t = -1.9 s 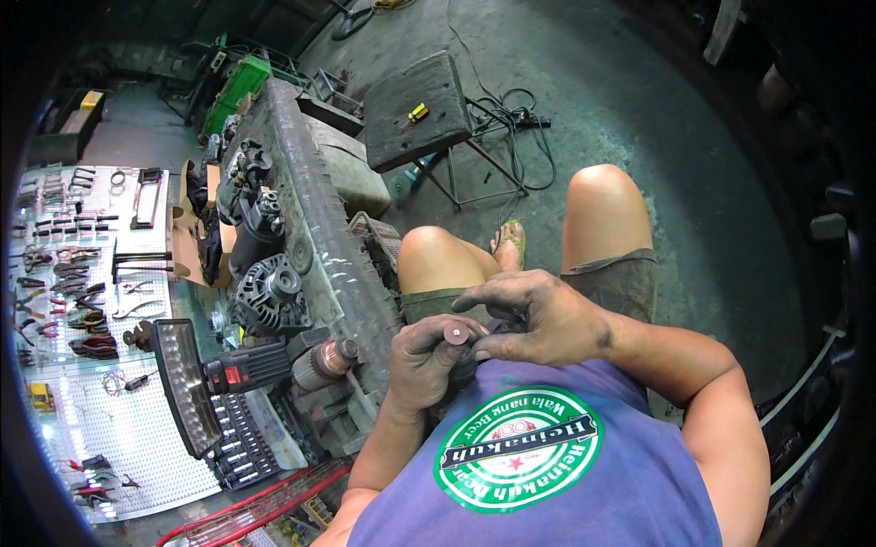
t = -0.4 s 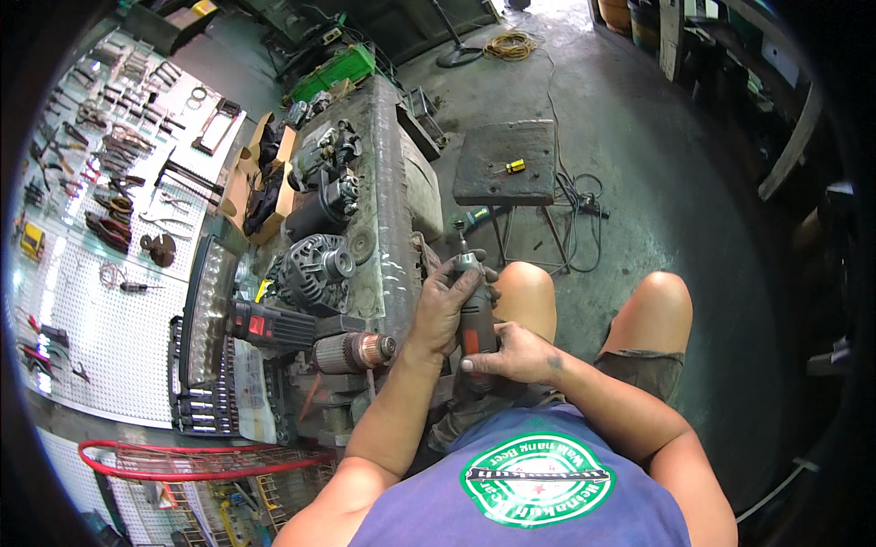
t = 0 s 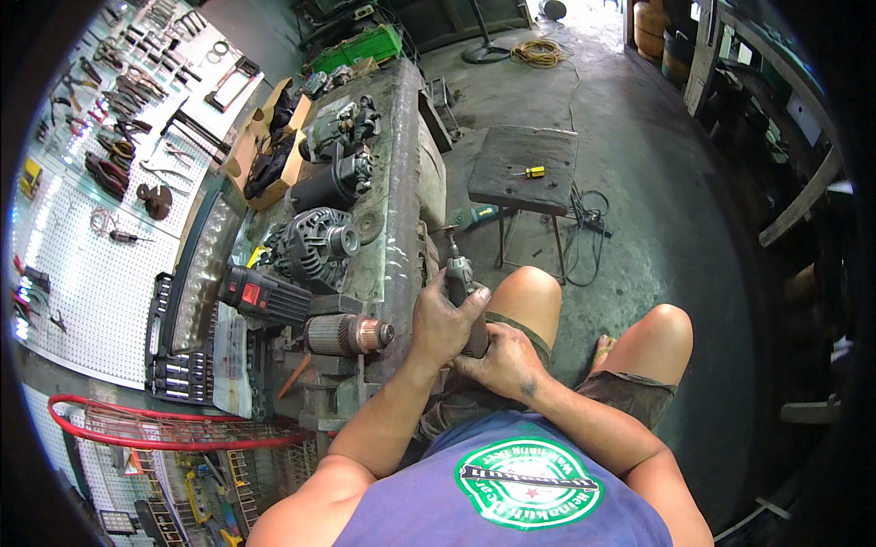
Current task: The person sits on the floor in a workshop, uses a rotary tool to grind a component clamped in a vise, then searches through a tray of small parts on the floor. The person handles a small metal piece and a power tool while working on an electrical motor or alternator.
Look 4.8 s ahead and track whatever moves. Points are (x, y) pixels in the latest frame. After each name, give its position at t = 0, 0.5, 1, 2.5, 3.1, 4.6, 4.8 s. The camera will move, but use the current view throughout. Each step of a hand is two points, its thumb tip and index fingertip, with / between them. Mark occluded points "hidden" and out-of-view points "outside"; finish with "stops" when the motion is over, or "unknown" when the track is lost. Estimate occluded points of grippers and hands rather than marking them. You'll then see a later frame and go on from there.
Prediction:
left hand: (485, 292)/(472, 283) (479, 288)/(469, 296) (478, 290)/(470, 294) (477, 301)/(470, 301) (475, 307)/(464, 305) (474, 305)/(465, 300) (470, 300)/(469, 293)

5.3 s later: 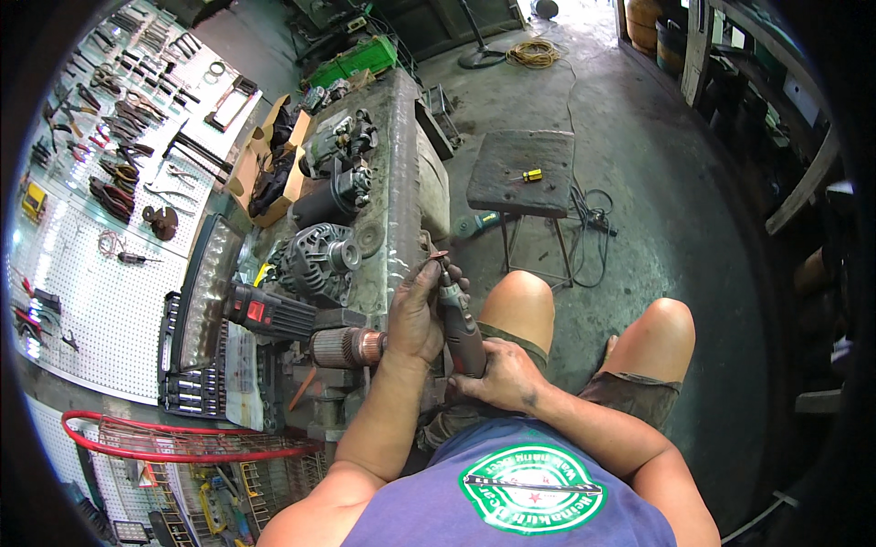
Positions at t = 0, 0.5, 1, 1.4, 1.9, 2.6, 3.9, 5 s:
gray corded rotary tool: (460, 328) (459, 328) (460, 333) (559, 394) (580, 416) (582, 415) (577, 421) (465, 326)
small silver screwdriver bit: hidden hidden hidden (595, 404) (620, 422) (610, 417) (608, 418) (593, 216)
left hand: (429, 266)/(444, 257) (431, 265)/(440, 256) (434, 265)/(452, 261) (556, 388)/(566, 381) (586, 427)/(593, 415) (586, 425)/(591, 417) (582, 429)/(585, 423) (471, 273)/(475, 273)
right hand: (454, 382)/(465, 360) (452, 383)/(463, 361) (448, 390)/(467, 361) (592, 415)/(578, 405) (616, 435)/(619, 414) (608, 428)/(611, 413) (603, 428)/(605, 416) (593, 215)/(591, 206)

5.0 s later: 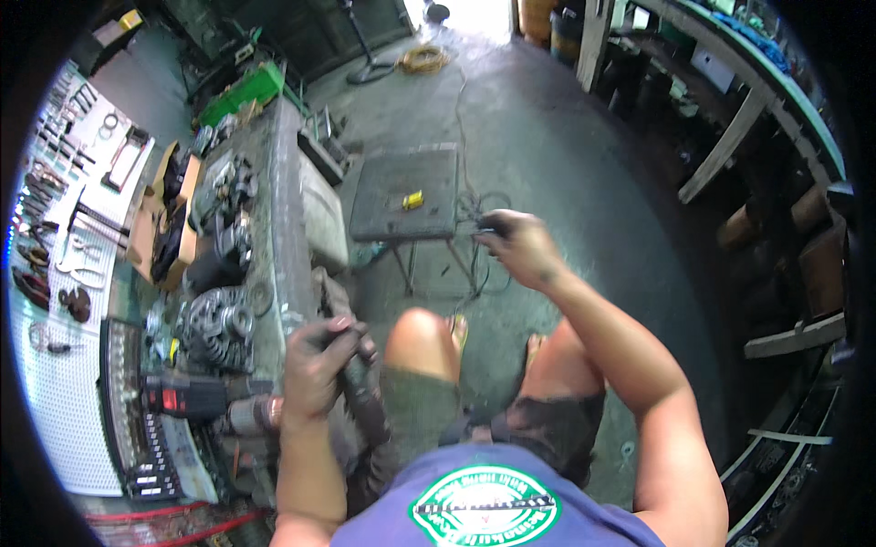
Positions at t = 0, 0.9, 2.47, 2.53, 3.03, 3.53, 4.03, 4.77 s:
gray corded rotary tool: (357, 387) (391, 377) (371, 407) (369, 409) (355, 492) (329, 483) (328, 491) (323, 490)
small silver screwdriver bit: (485, 231) hidden (400, 191) stops
left hand: (352, 332)/(357, 330) (284, 324)/(320, 286) (303, 529)/(303, 535) (302, 528)/(302, 535) (325, 533)/(283, 530) (352, 512)/(304, 454) (330, 506)/(302, 454) (308, 500)/(317, 466)
right hand: (481, 235)/(478, 225) (405, 410)/(389, 352) (354, 373)/(341, 380) (351, 378)/(338, 383) (335, 485)/(327, 469) (302, 455)/(305, 447) (308, 489)/(313, 457) (299, 483)/(323, 458)

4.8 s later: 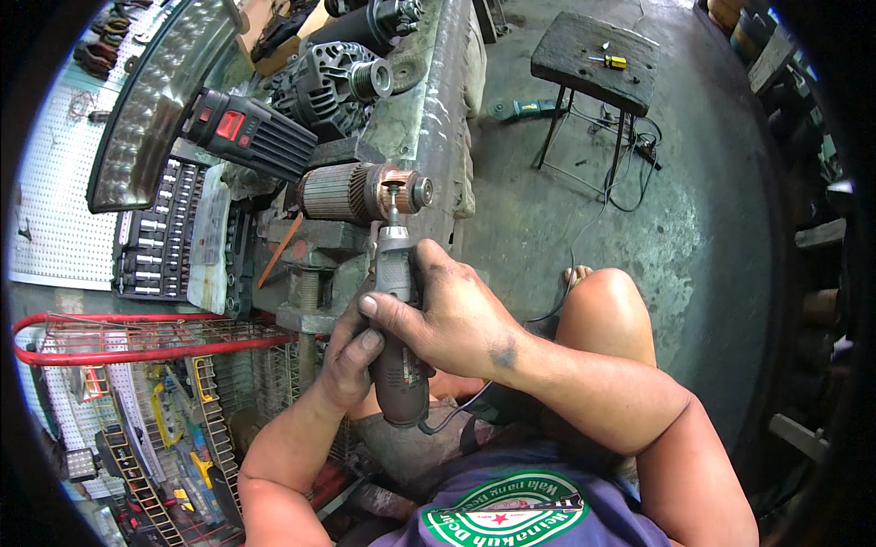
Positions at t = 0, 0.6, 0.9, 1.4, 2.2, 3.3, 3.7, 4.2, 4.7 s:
left hand: (374, 335)/(399, 291) (357, 330)/(388, 295) (357, 324)/(389, 284) (356, 324)/(392, 289) (360, 328)/(390, 284) (363, 330)/(390, 285) stops

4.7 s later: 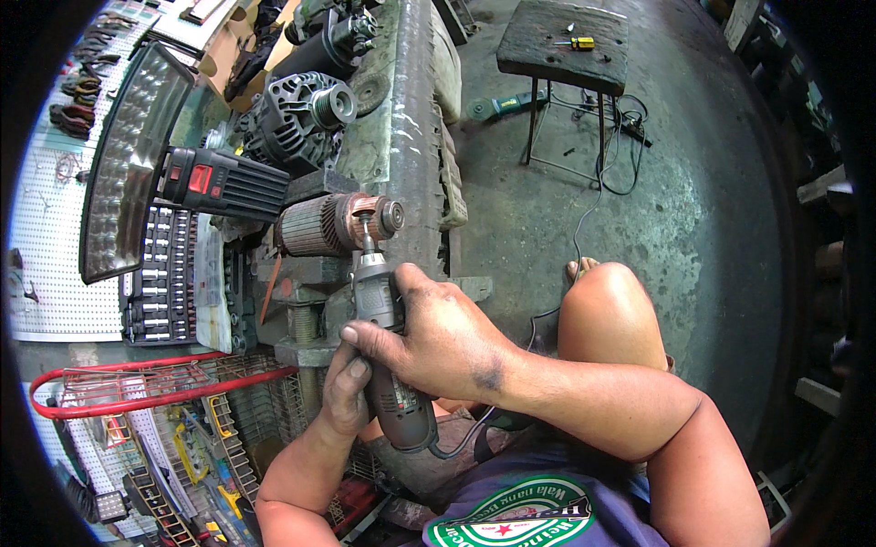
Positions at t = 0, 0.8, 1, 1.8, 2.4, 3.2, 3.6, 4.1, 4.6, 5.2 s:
left hand: (358, 364)/(384, 312) (351, 361)/(388, 314) (350, 365)/(387, 317) (412, 384)/(386, 292) (357, 367)/(382, 300) (343, 367)/(382, 305) (345, 366)/(383, 308) stops

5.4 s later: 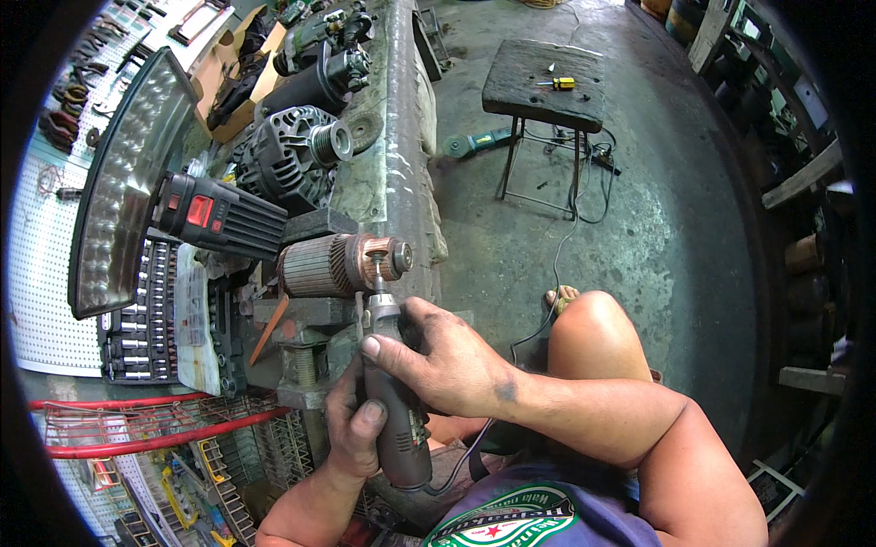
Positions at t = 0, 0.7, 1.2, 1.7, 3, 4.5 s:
gray corded rotary tool: (394, 391) (391, 392) (401, 393) (433, 392) (383, 395) (386, 397)
left hand: (375, 404)/(394, 348) (374, 404)/(389, 347) (398, 422)/(382, 342) (444, 439)/(406, 340) (354, 394)/(383, 348) (351, 388)/(381, 351)
right hand: (365, 344)/(395, 334) (362, 345)/(392, 335) (376, 351)/(396, 334) (422, 347)/(416, 326) (359, 353)/(384, 324) (362, 348)/(391, 324)

